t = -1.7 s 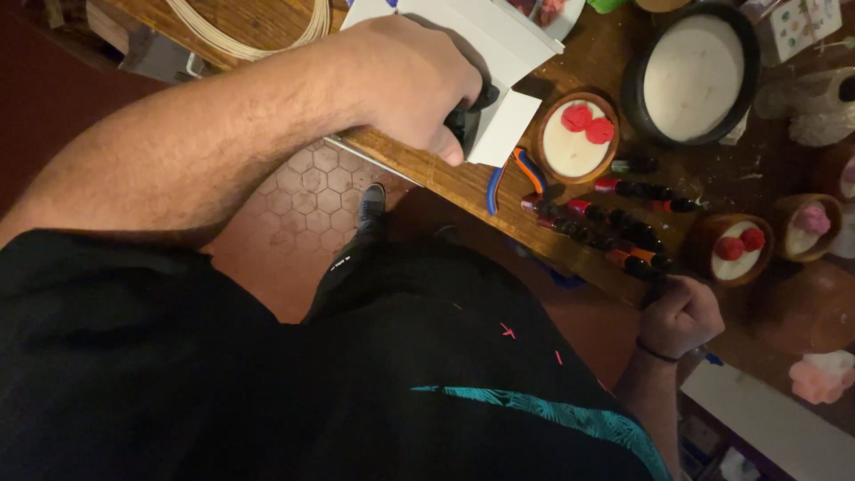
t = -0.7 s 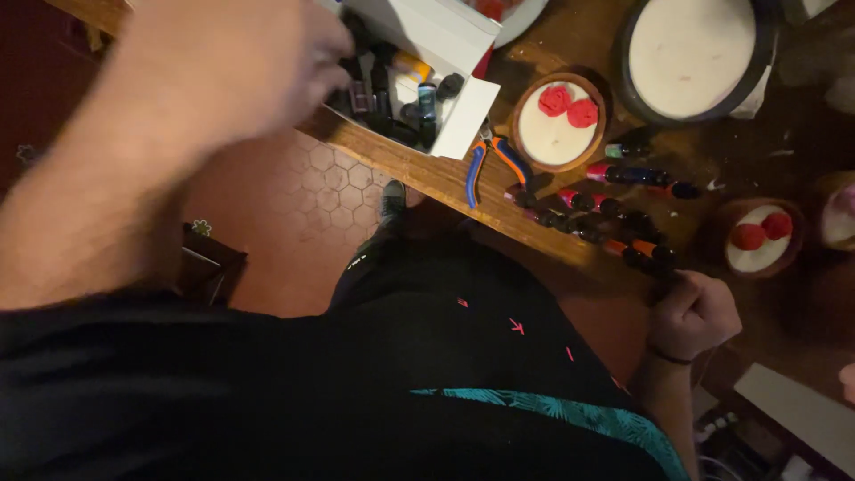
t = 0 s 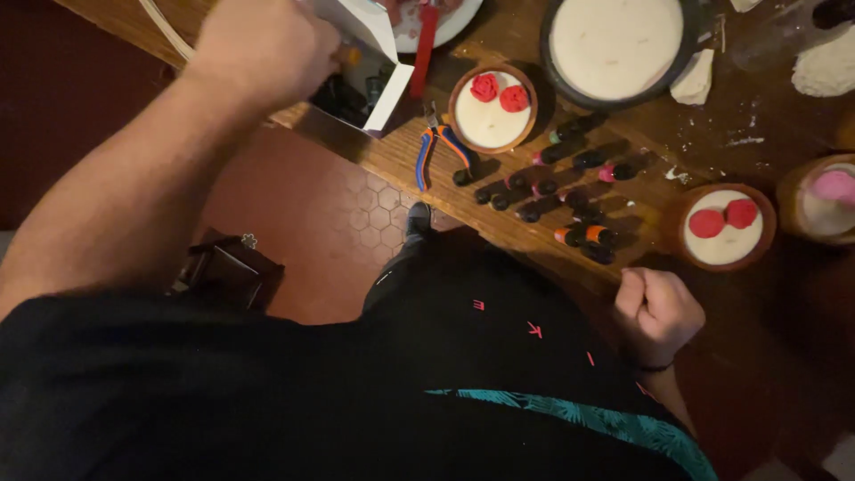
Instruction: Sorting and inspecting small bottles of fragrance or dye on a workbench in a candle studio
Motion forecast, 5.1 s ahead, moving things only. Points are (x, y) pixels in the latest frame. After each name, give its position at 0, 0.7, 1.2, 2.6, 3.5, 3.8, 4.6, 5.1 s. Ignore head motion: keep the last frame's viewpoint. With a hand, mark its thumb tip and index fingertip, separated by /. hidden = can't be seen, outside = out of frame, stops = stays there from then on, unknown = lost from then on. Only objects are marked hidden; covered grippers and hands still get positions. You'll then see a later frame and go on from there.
dark bottle with navy blue label: hidden hidden hidden (332, 19) (366, 94) (383, 145) (329, 99) (296, 86)
left hand: (324, 60)/(306, 53) (317, 33)/(303, 23) (298, 43)/(295, 40) (336, 45)/(312, 40) (363, 73)/(350, 87) (380, 105)/(350, 143) (332, 55)/(270, 93) (282, 69)/(287, 77)
right hand: (637, 272)/(627, 275) (632, 275)/(631, 282) (634, 278)/(631, 286) (633, 279)/(631, 291) (634, 277)/(631, 287) (632, 275)/(631, 283) (631, 260)/(630, 267) (641, 258)/(636, 258)

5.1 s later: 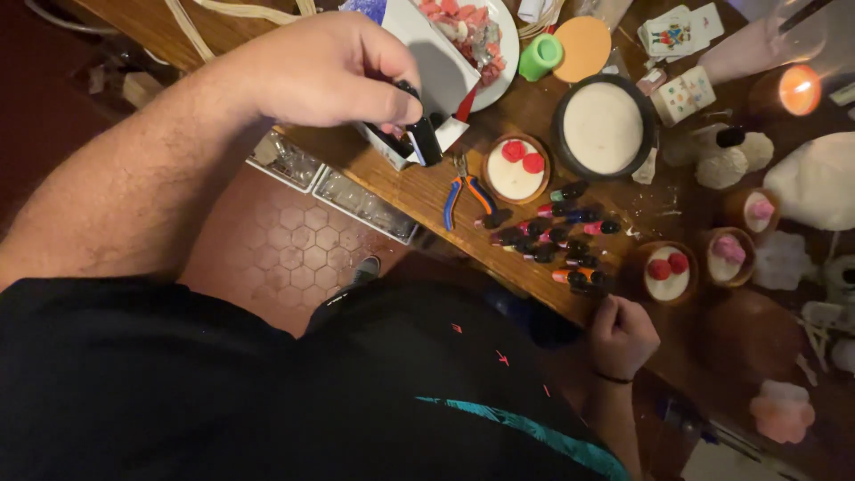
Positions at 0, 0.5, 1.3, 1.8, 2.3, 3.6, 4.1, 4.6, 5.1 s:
dark bottle with navy blue label: (421, 132) (387, 89) hidden hidden hidden hidden hidden hidden hidden
left hand: (414, 117)/(413, 124) (377, 98)/(386, 85) (355, 80)/(353, 83) (368, 101)/(361, 108) (353, 88)/(358, 87) unknown
right hand: (614, 298)/(608, 299) (615, 294)/(608, 300) (614, 296)/(606, 306) (616, 296)/(608, 304) (615, 292)/(609, 301) (620, 295)/(611, 304) (624, 303)/(614, 312) (625, 302)/(616, 313) (613, 305)/(611, 323)

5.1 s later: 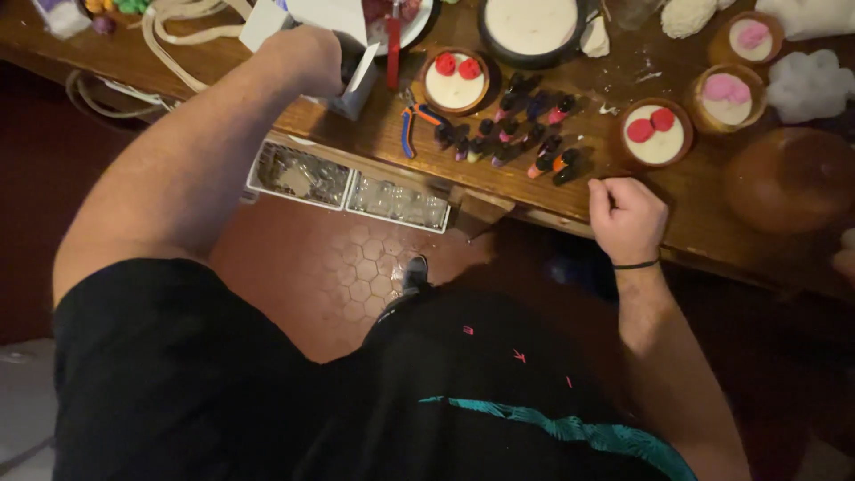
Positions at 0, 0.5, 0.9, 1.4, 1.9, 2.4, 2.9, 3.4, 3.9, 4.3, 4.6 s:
dark bottle with violet-blue label: hidden hidden hidden hidden (308, 26) (310, 3) (316, 26) (314, 51) (311, 62) hidden hidden
left hand: (335, 84)/(325, 75) (317, 60)/(299, 46) (309, 57)/(302, 45) (324, 75)/(317, 89) (308, 42)/(330, 36) (303, 1)/outside (302, 33)/(315, 14) (310, 38)/(313, 34) (284, 47)/(304, 46) (293, 64)/(290, 63) (332, 83)/(333, 75)

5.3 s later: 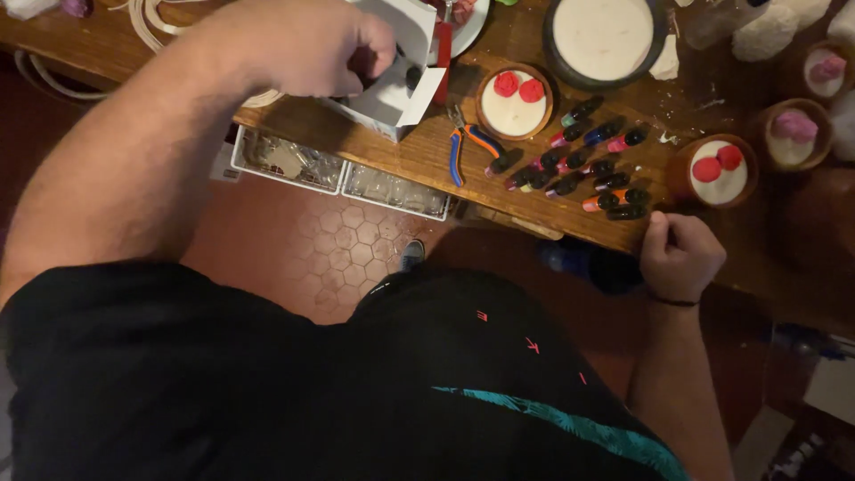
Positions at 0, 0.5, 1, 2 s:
dark bottle with light blue label: (366, 64) (390, 101) (376, 87) hidden
left hand: (350, 93)/(369, 92) (365, 79)/(383, 68) (363, 76)/(376, 79) (405, 197)/(385, 201)
right hand: (661, 215)/(658, 226) (663, 211)/(657, 224) (663, 211)/(657, 224) (668, 301)/(658, 302)

